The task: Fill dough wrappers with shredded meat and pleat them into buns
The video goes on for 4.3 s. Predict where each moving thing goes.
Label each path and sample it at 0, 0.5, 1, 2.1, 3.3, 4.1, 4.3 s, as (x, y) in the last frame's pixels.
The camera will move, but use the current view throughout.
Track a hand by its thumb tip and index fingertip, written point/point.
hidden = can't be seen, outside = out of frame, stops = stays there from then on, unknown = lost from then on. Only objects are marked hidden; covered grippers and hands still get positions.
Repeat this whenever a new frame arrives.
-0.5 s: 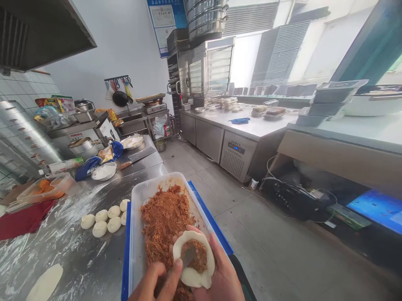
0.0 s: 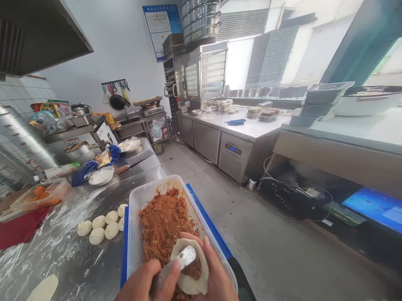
dough wrapper / pleated bun: (190, 266) (207, 267) (226, 262) (220, 269) (220, 270) (219, 270) (225, 269)
small metal filling spatula: hidden hidden hidden (173, 257) (176, 290) outside (183, 300)
right hand: (201, 235)/(186, 233) (213, 235)/(199, 229) (227, 240)/(219, 229) (228, 241)/(208, 236) (226, 241)/(209, 234) (226, 240)/(206, 239) (232, 238)/(214, 234)

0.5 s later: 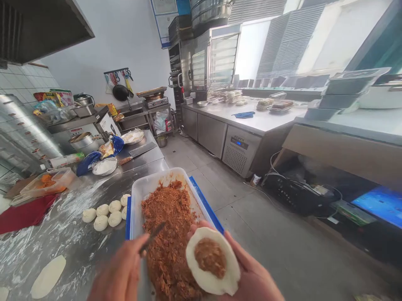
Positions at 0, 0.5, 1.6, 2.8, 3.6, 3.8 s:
dough wrapper / pleated bun: (212, 260) (233, 256) (226, 263) (225, 265) (224, 264) (231, 263)
small metal filling spatula: hidden hidden (176, 247) (179, 279) (190, 291) (186, 289)
right hand: (220, 229)/(204, 222) (234, 235)/(226, 224) (235, 236)/(214, 230) (234, 236)/(215, 228) (233, 235)/(212, 232) (240, 233)/(221, 229)

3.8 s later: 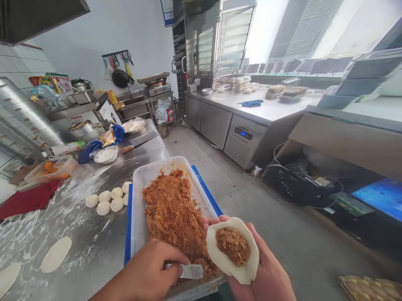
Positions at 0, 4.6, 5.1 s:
dough wrapper / pleated bun: (233, 249) outside outside
right hand: (244, 221)/(224, 216) outside/(198, 298) outside

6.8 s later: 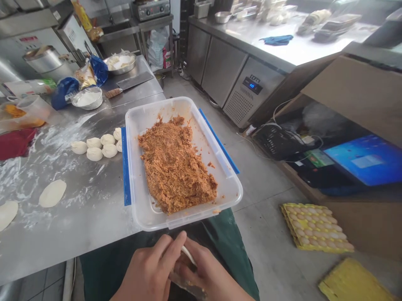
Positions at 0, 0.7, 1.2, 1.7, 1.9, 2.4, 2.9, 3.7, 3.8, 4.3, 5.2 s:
dough wrapper / pleated bun: (187, 259) (188, 265) (186, 260) (187, 255) (186, 260) (191, 252) (189, 254) (188, 248) (190, 250) (188, 248) (185, 246)
small metal filling spatula: (187, 286) (182, 288) (189, 288) (193, 286) (192, 292) (186, 278) (193, 285) (195, 275) (195, 282) (197, 280) (194, 285)
left hand: (165, 262)/(183, 250) (167, 254)/(180, 246) (167, 260)/(183, 246) (168, 259)/(185, 240) (170, 261)/(185, 253) (170, 249)/(182, 232) (172, 255)/(184, 242) (174, 254)/(187, 238) (175, 252)/(185, 237) (175, 253)/(186, 235) (171, 255)/(187, 235)
right hand: (174, 260)/(176, 263) (178, 264)/(171, 254) (177, 249)/(174, 256) (180, 255)/(180, 261) (181, 255)/(176, 260) (185, 251)/(175, 239) (182, 243)/(175, 248) (182, 253)/(179, 251) (184, 246)/(176, 244) (181, 249)/(174, 248) (181, 248)/(176, 250)

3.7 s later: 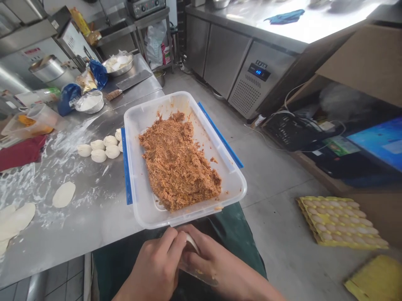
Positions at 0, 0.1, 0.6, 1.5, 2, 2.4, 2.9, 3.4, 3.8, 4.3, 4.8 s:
small metal filling spatula: (198, 273) (198, 280) (199, 278) (196, 283) (194, 286) (196, 280) (189, 287) (185, 287) (176, 292) (174, 293) hidden
left hand: (176, 252)/(189, 236) (177, 250)/(187, 235) (177, 251)/(188, 233) (173, 253)/(188, 233) (174, 253)/(188, 234) (172, 252)/(187, 232) (169, 253)/(183, 237) (168, 257)/(182, 238) (166, 258)/(179, 241) (167, 263)/(182, 246) (159, 268)/(178, 247)
right hand: (182, 251)/(180, 249) (184, 244)/(177, 242) (180, 247)/(175, 246) (181, 246)/(177, 248) (187, 219)/(179, 243) (186, 217)/(179, 244) (180, 222)/(174, 245) (182, 219)/(170, 242) (180, 220)/(171, 243) (181, 217)/(170, 243) (178, 220)/(169, 245)

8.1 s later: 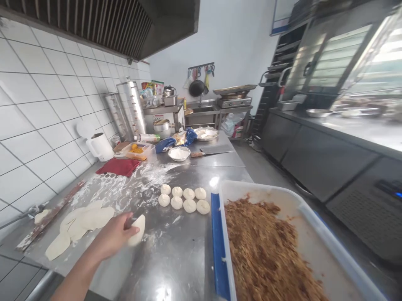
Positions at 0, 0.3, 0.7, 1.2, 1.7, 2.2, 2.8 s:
flat dough wrapper: (137, 231) outside outside hidden hidden outside outside
small metal filling spatula: (129, 222) outside outside outside outside outside outside
left hand: (140, 227)/(136, 225) outside unknown

